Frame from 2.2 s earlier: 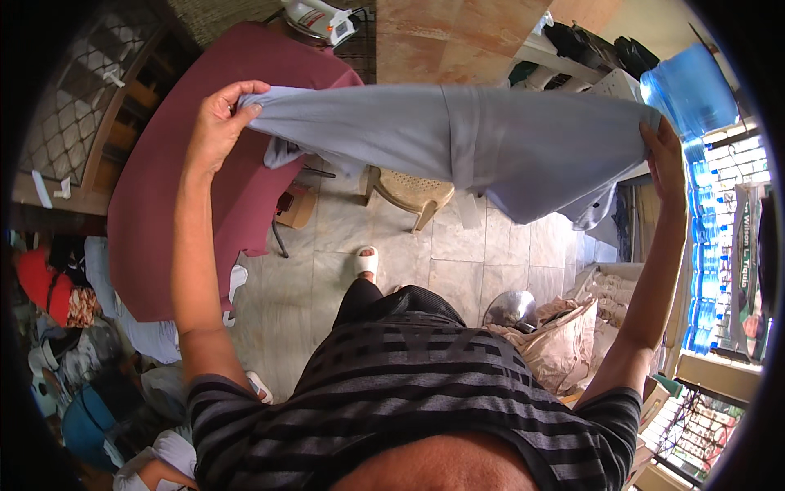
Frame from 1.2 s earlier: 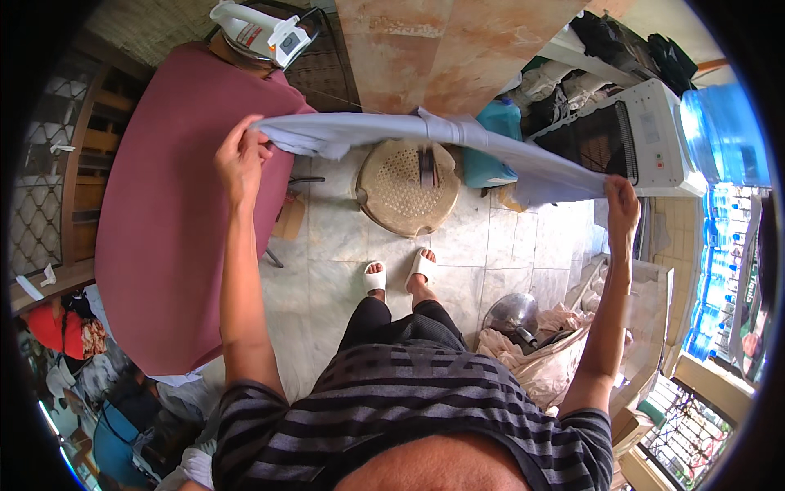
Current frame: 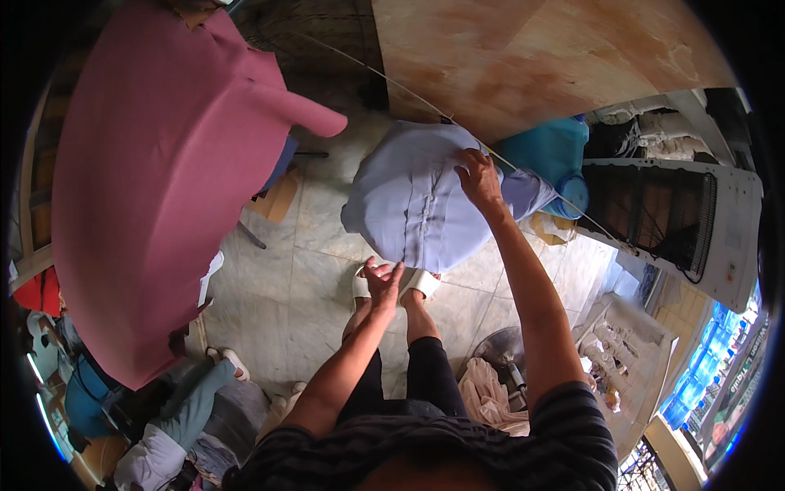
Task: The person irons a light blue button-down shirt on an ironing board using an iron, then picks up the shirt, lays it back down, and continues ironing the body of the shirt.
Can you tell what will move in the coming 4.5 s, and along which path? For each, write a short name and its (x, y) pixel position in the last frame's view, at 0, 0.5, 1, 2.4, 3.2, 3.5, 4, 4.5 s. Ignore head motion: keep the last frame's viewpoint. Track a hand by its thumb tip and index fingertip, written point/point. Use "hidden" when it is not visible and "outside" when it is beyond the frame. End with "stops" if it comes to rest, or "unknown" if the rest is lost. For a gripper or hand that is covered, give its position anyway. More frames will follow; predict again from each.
left hand: (401, 264)/(372, 255) (417, 266)/(390, 255) (393, 286)/(377, 272) (317, 382)/(320, 380) (333, 382)/(339, 382) (334, 376)/(340, 376) (329, 375)/(337, 376) (327, 375)/(336, 377)
right hand: (458, 169)/(458, 154) (447, 152)/(447, 149) (443, 167)/(446, 163) (118, 305)/(115, 306) (122, 302)/(120, 301) (122, 302)/(121, 301) (122, 306)/(121, 305) (121, 309)/(121, 311)

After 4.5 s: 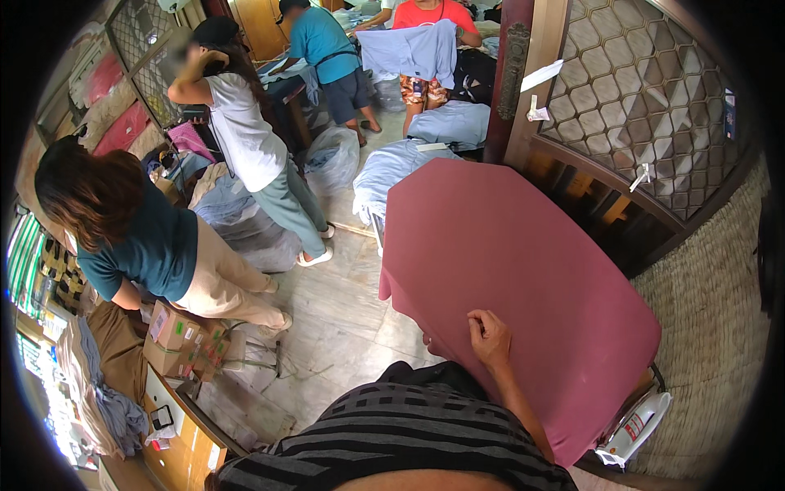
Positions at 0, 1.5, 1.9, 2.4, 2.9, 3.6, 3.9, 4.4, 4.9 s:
light blue button-down shirt: (386, 172) (386, 172) (386, 172) (388, 138) (386, 95) (460, 227) (454, 213) (479, 183) (491, 214)
left hand: (339, 402)/(334, 405) (369, 268)/(366, 277) (387, 203)/(378, 218) (393, 174)/(394, 170) (393, 89)/(392, 78) (386, 264)/(399, 256) (373, 216)/(378, 210) (455, 158)/(463, 140) (423, 253)/(426, 247)
right hand: (474, 320)/(472, 316) (463, 234)/(461, 230) (458, 204)/(456, 198) (410, 178)/(418, 171) (469, 112)/(465, 100) (532, 333)/(521, 309) (557, 326)/(555, 320) (573, 207)/(581, 188) (540, 305)/(548, 289)

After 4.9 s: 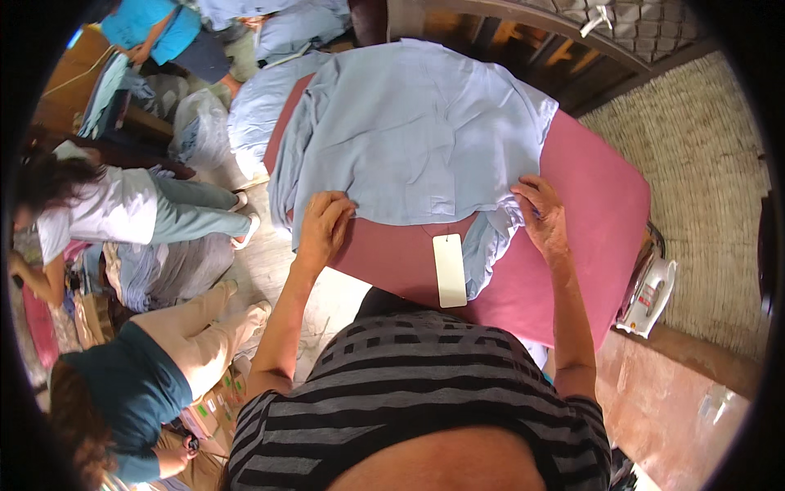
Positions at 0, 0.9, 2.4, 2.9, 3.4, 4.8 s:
light blue button-down shirt: (417, 141) (409, 138) (375, 163) (257, 13) (243, 15) (175, 37)
left hand: (348, 210)/(349, 203) (270, 234)/(270, 222) (142, 333)/(137, 330) unknown
right hand: (515, 204)/(519, 184) (648, 158)/(649, 160) (714, 151)/(722, 134) unknown

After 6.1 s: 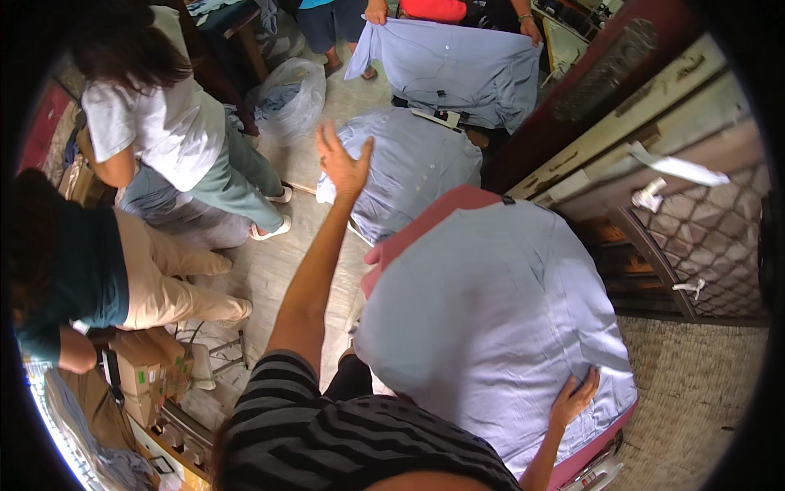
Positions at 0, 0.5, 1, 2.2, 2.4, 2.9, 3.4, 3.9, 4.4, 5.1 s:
light blue button-down shirt: (497, 325) (497, 325) (497, 325) (507, 333) (512, 328) (518, 350) (517, 355) (512, 352) (523, 364) (537, 377)
left hand: (372, 141)/(333, 121) (406, 194)/(394, 167) (389, 200)/(377, 177) (427, 253)/(411, 214) (422, 252)/(411, 214) (418, 245)/(418, 217) (411, 227)/(407, 209) (409, 230)/(406, 212) (406, 223)/(399, 204) (590, 425)/(592, 430)
right hand: (573, 376)/(593, 367) (577, 382)/(598, 375) (571, 381)/(596, 373) (568, 373)/(595, 367) (568, 372)/(594, 365) (593, 408)/(608, 406) (601, 411)/(614, 410) (602, 418)/(610, 414) (611, 406)/(614, 411) (554, 454)/(558, 455)

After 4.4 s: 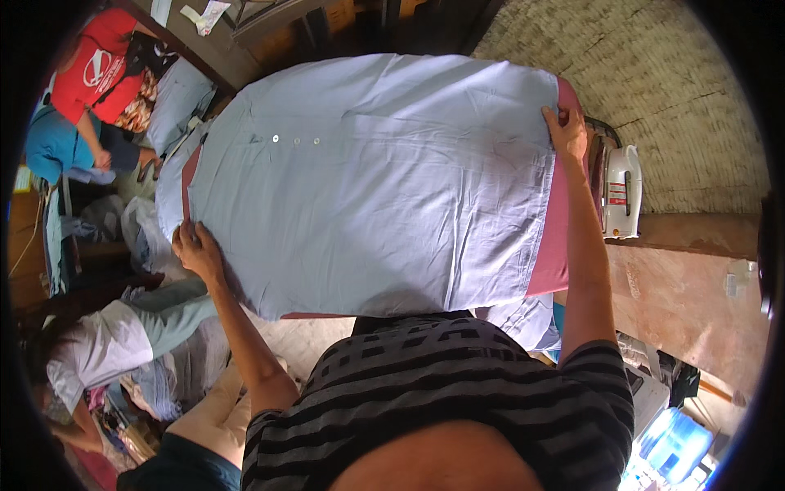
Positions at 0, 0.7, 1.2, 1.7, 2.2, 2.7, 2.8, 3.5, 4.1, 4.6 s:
light blue button-down shirt: (374, 184) (395, 175) (403, 176) (376, 189) (367, 187) (382, 184) (381, 185) (363, 192) (344, 189) (350, 182)
left hand: (197, 225)/(185, 223) (536, 148)/(547, 150) (535, 135)/(543, 134) (414, 197)/(417, 158) (220, 213)/(198, 203) (266, 101)/(246, 98) (264, 97)/(244, 98) (305, 207)/(293, 202) (250, 144)/(244, 142) (235, 109)/(226, 106)
right hand: (546, 111)/(561, 112) (537, 211)/(542, 206) (541, 184)/(546, 173) (547, 176)/(549, 161) (555, 174)/(557, 159) (559, 179)/(560, 167) (559, 181)/(560, 168) (296, 102)/(287, 73) (339, 35)/(367, 10) (329, 69)/(342, 65)

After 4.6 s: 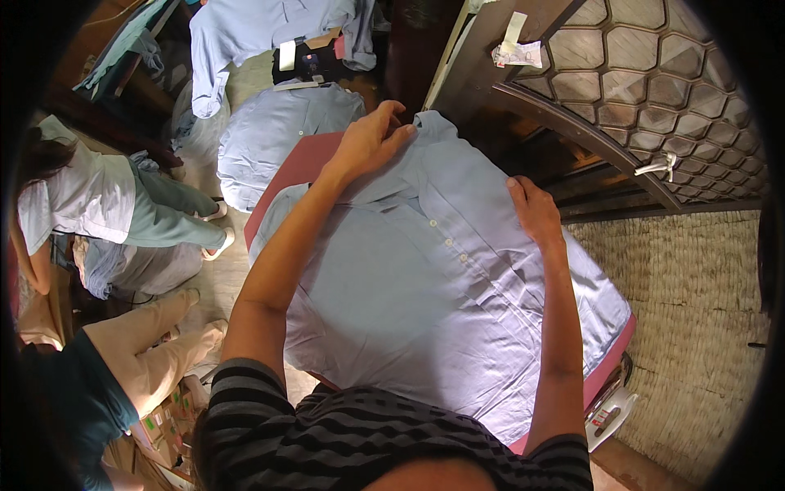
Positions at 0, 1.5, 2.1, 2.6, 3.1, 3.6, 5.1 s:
light blue button-down shirt: (435, 276) (444, 303) (465, 311) (499, 337) (499, 340) (454, 319) (445, 286)
left hand: (410, 130)/(400, 114) (362, 124)/(353, 131) (467, 252)/(479, 231) (528, 363)/(553, 347) (536, 379)/(565, 362) (529, 390)/(554, 365) (354, 171)/(364, 142)
right hand: (511, 180)/(515, 178) (474, 180)/(489, 159) (601, 331)/(604, 331) (564, 385)/(572, 387) (548, 397)/(552, 400) (569, 371)/(573, 365) (574, 374)/(575, 370)

